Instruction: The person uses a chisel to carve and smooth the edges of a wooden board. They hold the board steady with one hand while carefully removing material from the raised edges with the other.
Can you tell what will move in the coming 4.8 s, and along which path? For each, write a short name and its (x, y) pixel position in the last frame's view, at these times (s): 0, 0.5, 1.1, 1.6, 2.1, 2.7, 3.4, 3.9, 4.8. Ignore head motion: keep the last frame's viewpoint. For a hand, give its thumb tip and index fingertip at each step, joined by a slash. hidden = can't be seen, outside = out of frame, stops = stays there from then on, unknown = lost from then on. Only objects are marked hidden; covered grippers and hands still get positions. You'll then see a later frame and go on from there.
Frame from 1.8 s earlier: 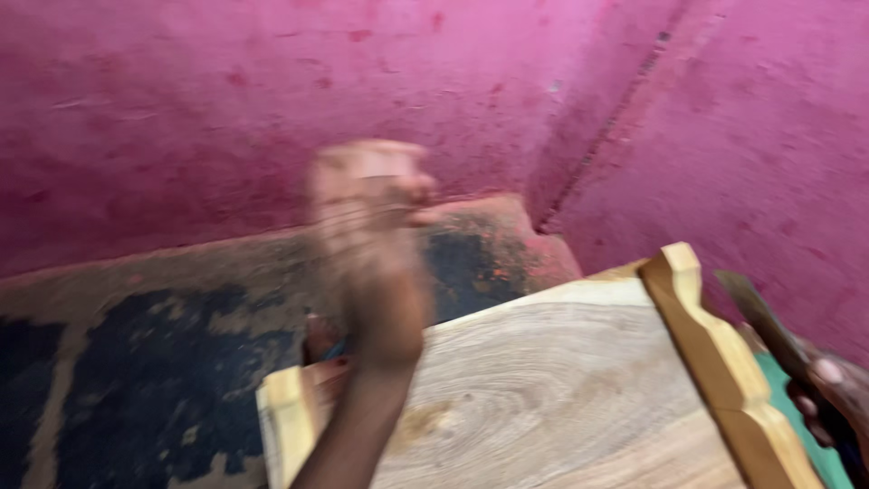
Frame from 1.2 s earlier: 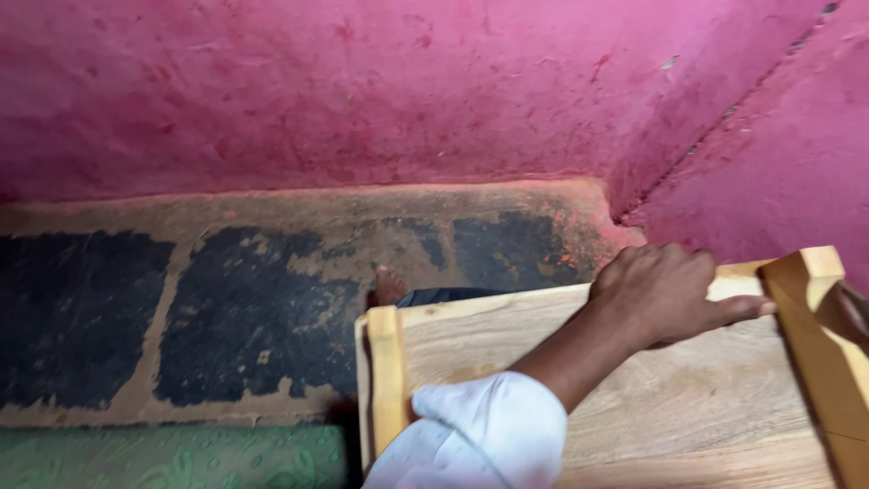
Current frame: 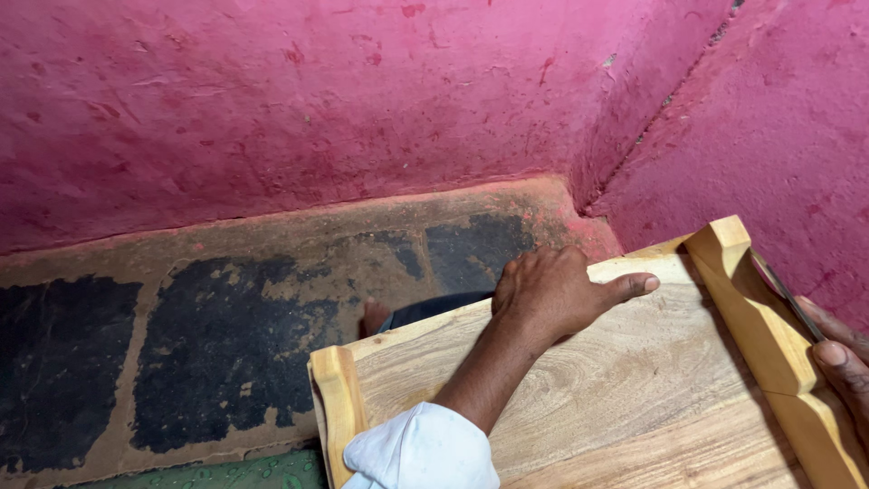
wide chisel with wooden handle: (807, 323) (774, 335) (807, 335) (851, 361) (830, 343) (828, 351) (808, 352) (791, 336) outside
wooden board with carved raised edges: (573, 413) (566, 413) (554, 405) (549, 408) (549, 403) (545, 385) (549, 400) (546, 406) (556, 411)
left hand: (657, 293)/(577, 304) (634, 302)/(564, 311) (651, 313)/(599, 283) (653, 314)/(596, 286) (644, 293)/(588, 287) (620, 269)/(603, 288) (619, 270)/(604, 277) (616, 271)/(602, 275) (611, 270)/(580, 284)
right hand: (817, 342)/(801, 313) (793, 355)/(773, 323) (813, 362)/(781, 340) (843, 404)/(809, 372) (797, 392)/(766, 361) (797, 392)/(769, 366) (747, 396)/(751, 351) (731, 382)/(746, 345) (836, 443)/(855, 430)

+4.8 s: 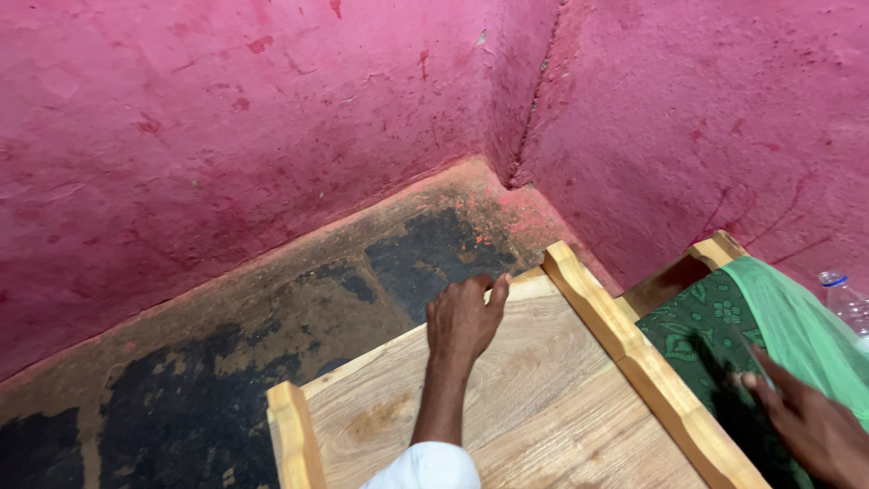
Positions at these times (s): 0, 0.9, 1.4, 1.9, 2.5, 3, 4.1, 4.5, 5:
wide chisel with wooden handle: (760, 369) (730, 417) stops
wooden board with carved raised edges: (496, 428) (492, 428) (483, 431) (480, 425) (481, 418) (484, 412) (479, 402) (482, 404) outside
wooden board with carved raised edges: (672, 283) (671, 288) (670, 291) (680, 304) (644, 280) (642, 278) (647, 180) (699, 155) (570, 206)
left hand: (507, 279)/(489, 294) (506, 279)/(475, 307) (505, 281)/(475, 310) (509, 285)/(478, 308) (505, 292)/(477, 319) (505, 284)/(481, 315) (536, 273)/(515, 300) (526, 271)/(514, 287) (360, 280)/(336, 233)
right hand: (746, 362)/(762, 341) (727, 264)/(750, 262) (722, 280)/(737, 257) (703, 289)/(709, 258) (638, 246)/(654, 216) (621, 253)/(635, 209) (677, 172)/(700, 148) (679, 162)/(692, 147) (644, 219)/(645, 203)

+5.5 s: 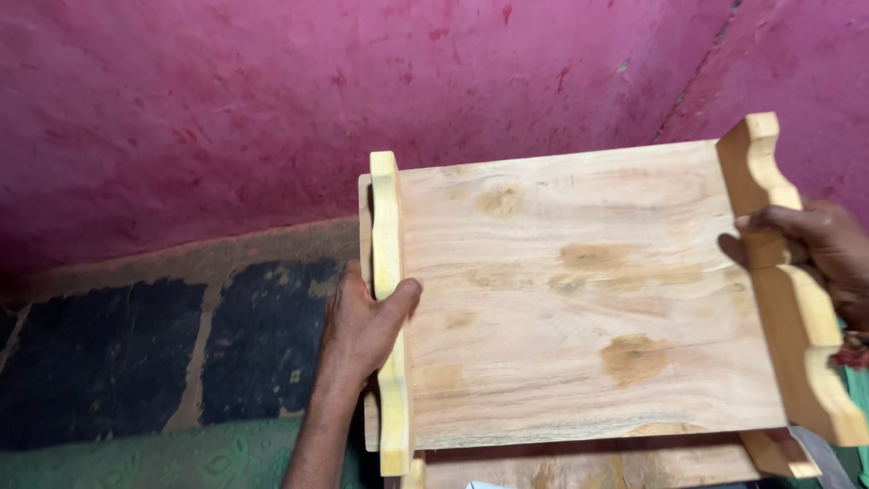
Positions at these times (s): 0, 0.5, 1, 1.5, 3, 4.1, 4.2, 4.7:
wooden board with carved raised edges: (584, 299) (563, 315) (577, 319) (590, 331) (570, 344) (560, 333) stops
left hand: (413, 288)/(387, 277) (405, 316)/(387, 291) (418, 313)/(404, 292) (427, 316)/(413, 302) (429, 317)/(413, 302) (411, 313)/(406, 308) stops
right hand: (738, 227)/(737, 226) (742, 226)/(729, 232) (706, 281)/(703, 274) (723, 277)/(719, 266) (719, 266)/(707, 268) (682, 283)/(705, 275) (680, 287)/(710, 282) (691, 287)/(718, 285)

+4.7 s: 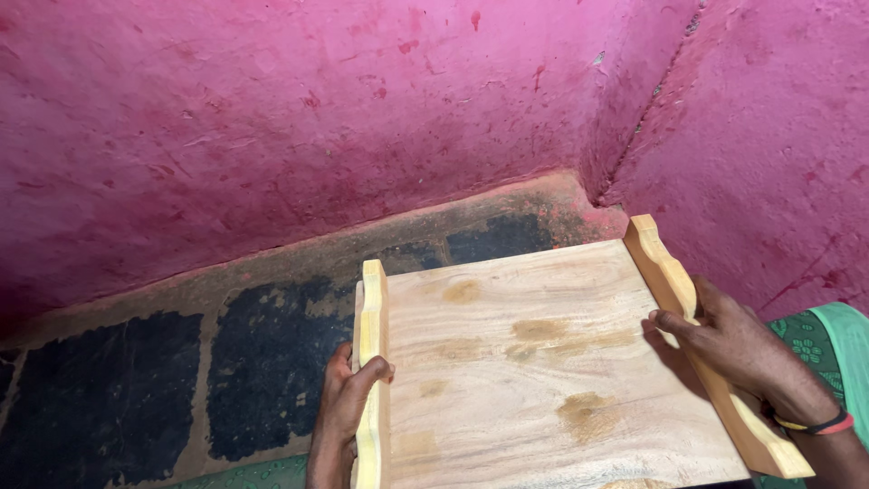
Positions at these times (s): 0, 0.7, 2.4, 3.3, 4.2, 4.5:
wooden board with carved raised edges: (532, 372) (544, 378) (552, 358) (529, 384) (526, 371) (527, 372)
left hand: (387, 367)/(378, 353) (392, 364)/(382, 347) (374, 339)/(387, 325) (368, 350)/(331, 302) (614, 262)/(575, 234) (611, 263)/(575, 231)
right hand: (656, 312)/(683, 305) (679, 311)/(684, 279) (643, 267)/(642, 262) (695, 316)/(694, 289) (726, 367)/(711, 343) (719, 372)/(703, 349)

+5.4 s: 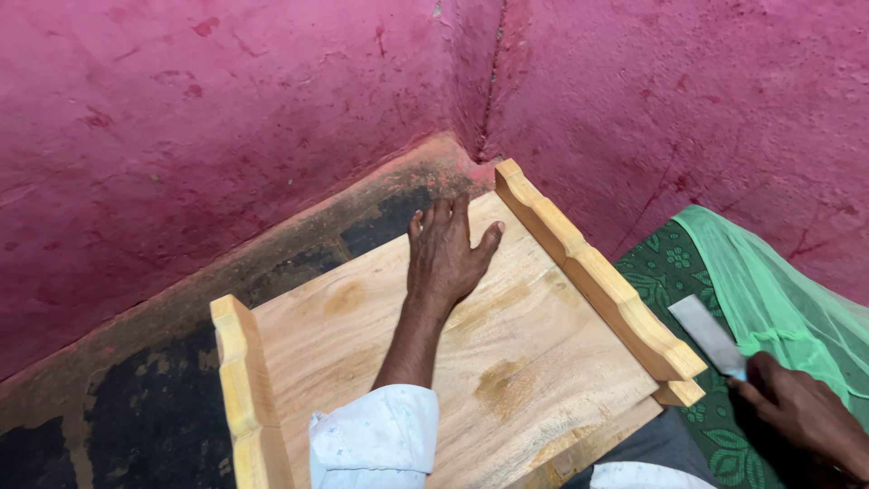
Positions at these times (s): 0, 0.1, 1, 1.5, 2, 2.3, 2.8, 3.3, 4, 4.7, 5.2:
wide chisel with wooden handle: (730, 364) (756, 329) (528, 150) (499, 131) (510, 116) (519, 118) (516, 118) (511, 119) (519, 126) stops
left hand: (501, 223)/(466, 194) (503, 214)/(476, 186) (495, 232)/(505, 214) (532, 233)/(534, 204) (538, 224)/(534, 201) (545, 230)/(541, 215) (543, 225)/(539, 208) (542, 228)/(540, 221) (548, 231)/(544, 226) (545, 228)/(541, 221) (549, 234)/(550, 224)
right hand: (734, 383)/(752, 376) (753, 340)/(761, 341) (556, 165)/(510, 127) (523, 154)/(487, 151) (523, 140)/(500, 107) (550, 125)/(507, 103) (549, 122)/(503, 109) (532, 125)/(500, 113) (537, 130)/(508, 114) (534, 130)/(502, 116) (533, 137)/(503, 119)

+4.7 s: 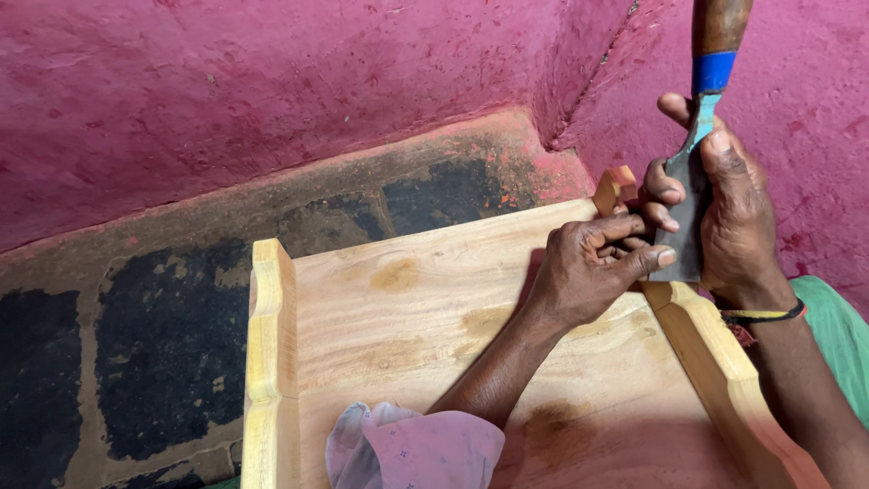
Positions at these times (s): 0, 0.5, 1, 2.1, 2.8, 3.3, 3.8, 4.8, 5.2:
wide chisel with wooden handle: (702, 120) (703, 127) (693, 140) (724, 141) (706, 157) (708, 163) (699, 156) (717, 112) (723, 115)
left hand: (667, 256)/(661, 245) (670, 264)/(672, 253) (676, 282)/(683, 266) (676, 269)/(679, 255) (676, 289)/(680, 273) (673, 290)/(681, 273) (673, 285)/(675, 270) (656, 244)/(652, 245) (657, 248)/(653, 252)
right hand: (721, 134)/(666, 106) (716, 143)/(665, 111) (708, 158)/(651, 141) (760, 157)/(693, 123) (738, 175)/(669, 148) (736, 187)/(666, 152) (727, 174)/(655, 160) (751, 117)/(675, 137) (757, 122)/(679, 156)

